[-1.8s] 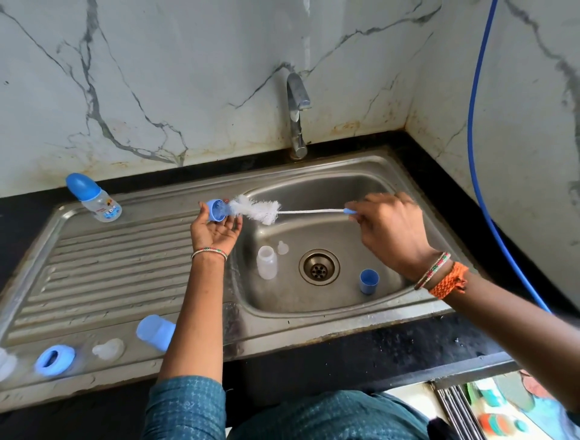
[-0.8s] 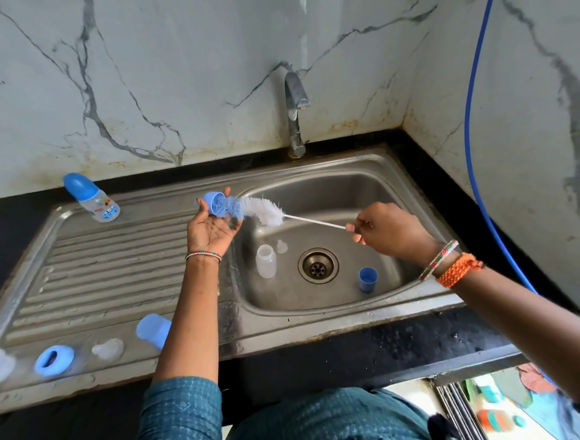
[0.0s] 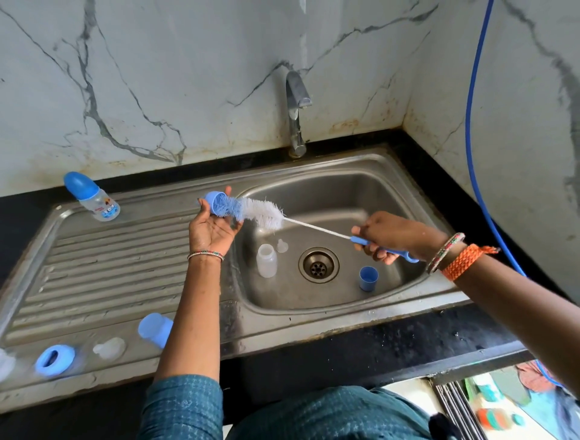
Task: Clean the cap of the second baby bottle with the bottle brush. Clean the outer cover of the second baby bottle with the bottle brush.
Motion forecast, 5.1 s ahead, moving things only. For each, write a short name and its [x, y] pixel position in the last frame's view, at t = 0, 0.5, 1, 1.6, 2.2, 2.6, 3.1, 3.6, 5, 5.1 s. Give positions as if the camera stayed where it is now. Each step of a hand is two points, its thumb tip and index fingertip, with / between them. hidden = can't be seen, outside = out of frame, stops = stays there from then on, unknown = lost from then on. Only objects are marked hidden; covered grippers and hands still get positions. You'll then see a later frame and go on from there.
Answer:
bottle brush with blue handle: [309, 226] [311, 218] [310, 212] [303, 228] [308, 209] [304, 213] [300, 215] [303, 213] [326, 189] [326, 190]
small blue screw ring cap: [217, 203] [218, 203] [217, 205] [213, 203] [220, 210] [215, 210] [215, 216] [217, 211] [309, 230] [312, 232]
left hand: [213, 194]/[227, 190] [210, 197]/[229, 193] [208, 197]/[227, 194] [206, 198]/[222, 195] [211, 205]/[219, 204] [205, 206]/[216, 207] [211, 208]/[218, 208] [213, 205]/[224, 206] [312, 221]/[304, 226] [315, 222]/[307, 231]
right hand: [350, 231]/[359, 251] [348, 222]/[361, 233] [356, 211]/[365, 218] [350, 230]/[343, 249] [362, 212]/[355, 209] [361, 217]/[359, 218] [350, 218]/[344, 213] [360, 216]/[346, 209] [360, 186]/[355, 186] [359, 187]/[356, 188]

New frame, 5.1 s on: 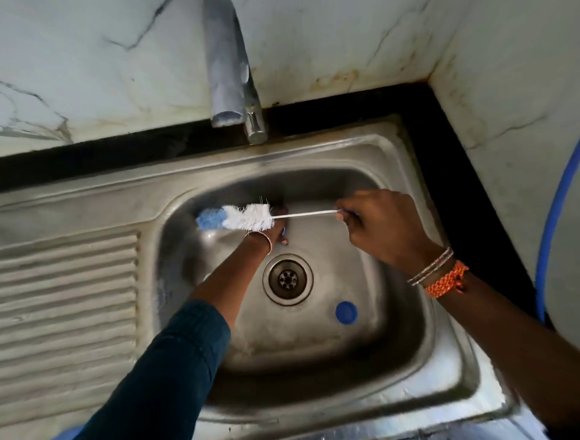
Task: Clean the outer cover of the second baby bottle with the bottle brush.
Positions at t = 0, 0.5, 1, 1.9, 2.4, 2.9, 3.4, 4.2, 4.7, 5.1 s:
bottle brush with blue handle: [295, 215] [316, 229] [310, 247] [298, 382] [293, 313] [299, 321] [299, 301] [275, 316] [277, 327] [274, 310]
blue cup-shaped bottle cover: [346, 313] [346, 313] [295, 261] [77, 318] [139, 262] [142, 266] [150, 251] [129, 270] [123, 274] [121, 275]
left hand: [285, 222]/[277, 228] [368, 289]/[334, 299] [294, 257]/[305, 268] [53, 299]/[95, 306] [140, 249]/[141, 250] [157, 268]/[148, 240] [141, 238]/[141, 241] [117, 242]/[113, 260] [107, 243]/[100, 262] [104, 246]/[98, 263]
right hand: [345, 216]/[340, 215] [366, 227]/[359, 221] [380, 263]/[373, 224] [405, 410]/[401, 416] [401, 325]/[401, 331] [357, 325]/[363, 357] [368, 314]/[374, 329] [362, 317]/[370, 340] [347, 331]/[358, 370] [358, 316]/[378, 348]

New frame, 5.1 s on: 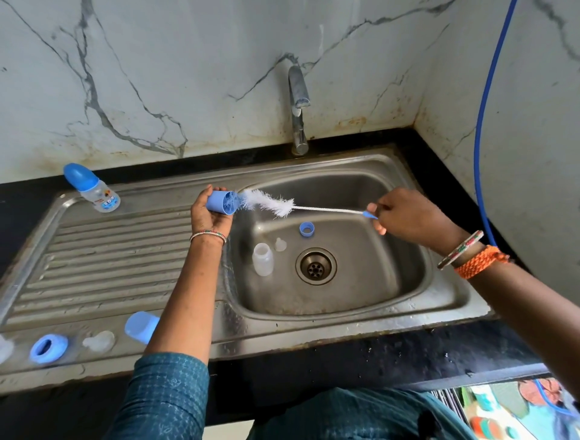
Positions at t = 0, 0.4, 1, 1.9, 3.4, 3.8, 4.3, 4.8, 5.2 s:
bottle brush with blue handle: [317, 210] [318, 221] [314, 210] [307, 205] [308, 220] [308, 226] [307, 224] [306, 220] [307, 217]
blue cup-shaped bottle cover: [222, 202] [224, 201] [222, 203] [220, 204] [217, 209] stops
left hand: [214, 187]/[214, 190] [216, 186]/[216, 190] [215, 189]/[219, 193] [214, 189]/[217, 194] [210, 193]/[211, 200] stops
right hand: [368, 210]/[381, 230] [363, 218]/[373, 242] [370, 214]/[366, 211] [366, 208]/[354, 199] [355, 221]/[363, 242] [359, 240]/[361, 255] [354, 221]/[368, 236] [351, 227]/[360, 221] [356, 210]/[367, 223]

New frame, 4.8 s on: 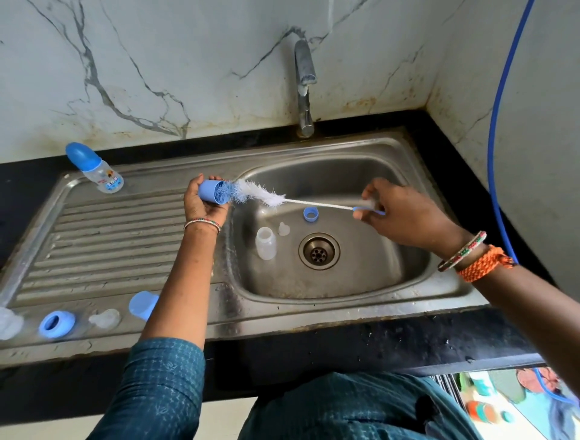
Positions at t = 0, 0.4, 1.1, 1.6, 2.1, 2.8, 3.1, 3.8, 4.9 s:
bottle brush with blue handle: [310, 203] [310, 200] [307, 200] [299, 206] [300, 209] [302, 226] [296, 201] [311, 203] [353, 196]
left hand: [206, 175]/[208, 178] [208, 174]/[209, 177] [215, 183]/[217, 188] [207, 189]/[210, 193] [204, 183]/[204, 190] [203, 181]/[206, 188] [198, 179]/[200, 187] [212, 176]/[216, 183] [204, 176]/[213, 181]
right hand: [355, 211]/[365, 205] [362, 194]/[373, 208] [355, 212]/[357, 213] [360, 217]/[348, 209] [354, 202]/[361, 212] [350, 232]/[373, 252] [343, 205]/[352, 192] [361, 198]/[372, 219] [405, 217]/[400, 236]

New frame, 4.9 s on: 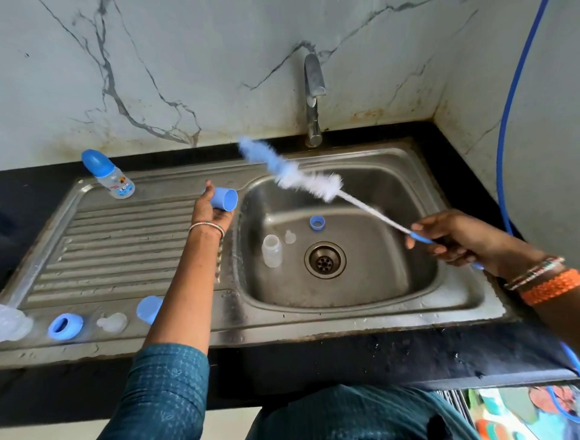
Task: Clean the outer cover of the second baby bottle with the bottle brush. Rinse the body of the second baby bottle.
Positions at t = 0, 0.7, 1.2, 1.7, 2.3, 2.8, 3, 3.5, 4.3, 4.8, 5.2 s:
bottle brush with blue handle: [360, 205] [384, 197] [462, 196] [475, 202] stops
blue cup-shaped bottle cover: [224, 199] [279, 253] [312, 285] stops
small clear baby bottle body: [272, 250] [272, 250] [272, 250] [279, 229] [289, 201] [297, 162] [295, 167] [293, 175] [306, 180] [299, 176] [298, 173]
left hand: [213, 183]/[221, 188] [327, 278]/[325, 276] [387, 219]/[391, 209] [290, 211]/[296, 207] [296, 195]/[287, 200] [295, 150]/[298, 156] [298, 153]/[295, 160] [295, 161]/[295, 166] [300, 161]/[304, 174] [280, 164]/[294, 176] [295, 157]/[292, 167]
right hand: [412, 227]/[407, 246] [423, 226]/[418, 221] [493, 233]/[489, 226] [328, 236]/[326, 217] [296, 183]/[301, 188] [314, 129]/[310, 136] [311, 132]/[308, 135] [309, 133]/[307, 136] [311, 151]/[316, 159] [308, 152]/[304, 156] [305, 147]/[306, 161]

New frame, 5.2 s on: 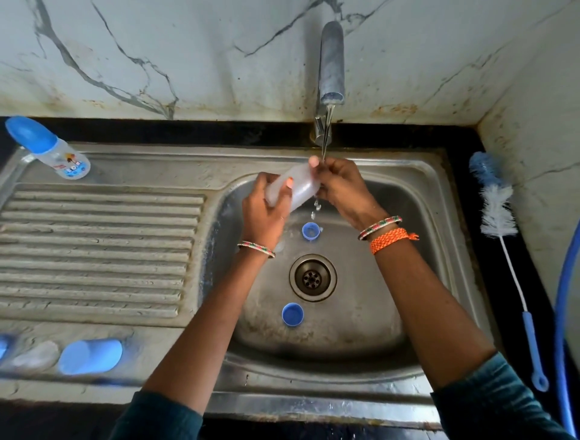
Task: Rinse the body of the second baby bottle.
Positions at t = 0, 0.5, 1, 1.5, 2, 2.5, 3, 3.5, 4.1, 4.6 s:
small clear baby bottle body: [293, 188] [299, 184] [289, 183] [295, 182] [303, 189] [308, 188] [290, 178] [291, 189] [290, 182] [302, 174]
left hand: [290, 176]/[284, 184] [288, 168]/[301, 188] [274, 171]/[294, 198] [280, 177]/[306, 206] [288, 189]/[314, 208] [305, 191]/[322, 219] [288, 190]/[273, 169] [292, 195]/[279, 176] [273, 172]/[290, 186] [285, 160]/[300, 177]
right hand: [306, 160]/[304, 177] [316, 153]/[303, 172] [316, 175]/[307, 165] [316, 163]/[311, 160] [308, 166]/[306, 169] [309, 159]/[298, 161] [311, 152]/[309, 180] [316, 167]/[307, 177] [291, 188]/[290, 183] [348, 194]/[321, 165]

